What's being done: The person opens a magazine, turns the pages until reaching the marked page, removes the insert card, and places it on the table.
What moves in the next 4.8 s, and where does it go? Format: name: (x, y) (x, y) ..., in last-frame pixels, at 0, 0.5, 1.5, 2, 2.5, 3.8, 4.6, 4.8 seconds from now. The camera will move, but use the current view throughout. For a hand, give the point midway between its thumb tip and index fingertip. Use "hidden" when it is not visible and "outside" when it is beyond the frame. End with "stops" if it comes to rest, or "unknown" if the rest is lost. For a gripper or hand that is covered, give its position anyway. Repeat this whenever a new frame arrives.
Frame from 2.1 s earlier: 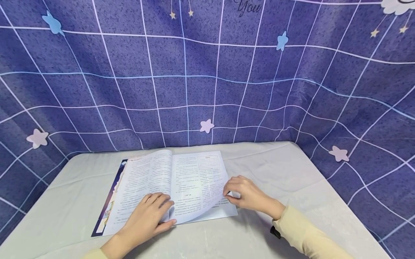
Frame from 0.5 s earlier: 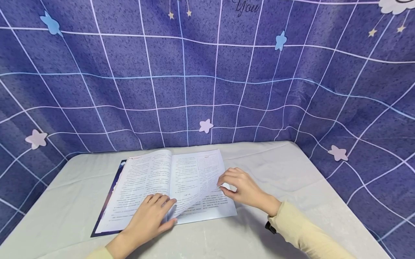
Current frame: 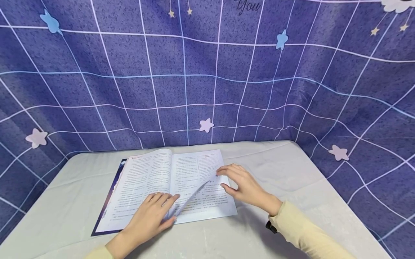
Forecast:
left hand: (173, 206) (174, 205) (169, 203) (169, 204) (168, 208) (167, 212) (164, 211) (163, 211)
right hand: (215, 180) (217, 180) (219, 186) (217, 194) (217, 207) (223, 208) stops

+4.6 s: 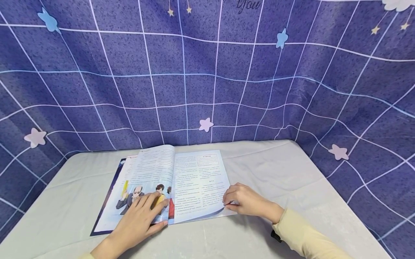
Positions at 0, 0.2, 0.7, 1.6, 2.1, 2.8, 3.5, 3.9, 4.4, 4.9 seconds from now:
left hand: (164, 211) (163, 211) (163, 210) (164, 210) (173, 209) (181, 205) (177, 199) (172, 194) (172, 195) (172, 199)
right hand: (221, 207) (220, 207) (222, 202) (218, 193) (214, 191) (209, 186) (215, 180) (218, 185) (218, 196) (218, 198)

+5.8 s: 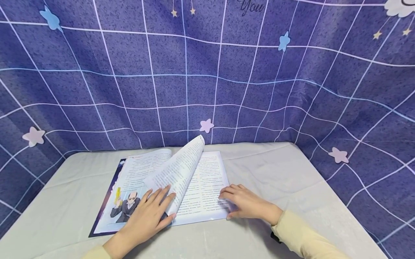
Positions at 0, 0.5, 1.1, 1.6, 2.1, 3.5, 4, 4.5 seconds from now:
left hand: (171, 204) (170, 206) (170, 207) (166, 207) (162, 206) (159, 208) (159, 208) unknown

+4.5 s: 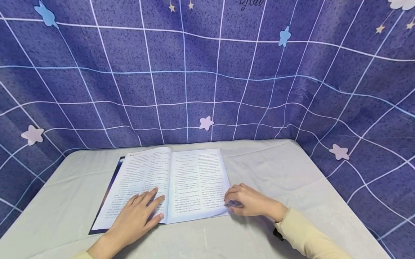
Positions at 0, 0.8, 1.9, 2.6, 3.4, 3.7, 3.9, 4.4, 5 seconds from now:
right hand: (224, 208) (221, 195) (215, 187) (213, 184) (217, 181) (218, 182) (218, 184) (219, 187) (218, 190)

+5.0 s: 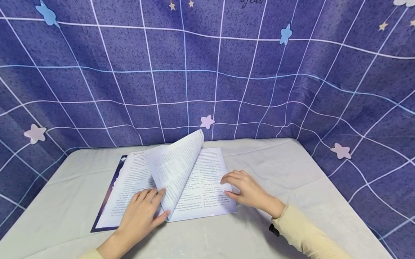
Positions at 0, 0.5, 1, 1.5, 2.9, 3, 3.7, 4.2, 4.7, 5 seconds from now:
left hand: (162, 200) (160, 203) (164, 200) (165, 202) (158, 203) (157, 204) (161, 203) (163, 206) (167, 208) (171, 207)
right hand: (218, 189) (219, 189) (219, 189) (219, 194) (221, 205) (222, 204) (221, 197) (219, 195) (216, 190) (213, 187)

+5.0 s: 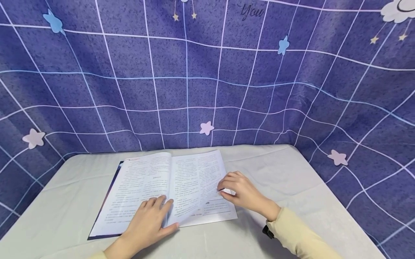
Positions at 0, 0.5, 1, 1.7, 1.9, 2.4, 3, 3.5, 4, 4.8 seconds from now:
left hand: (171, 212) (172, 212) (171, 208) (171, 201) (171, 202) (171, 205) (167, 207) (165, 209) (162, 207) (155, 208)
right hand: (214, 192) (212, 189) (212, 186) (213, 182) (214, 186) (216, 193) (215, 196) (213, 191) (210, 183) (203, 173)

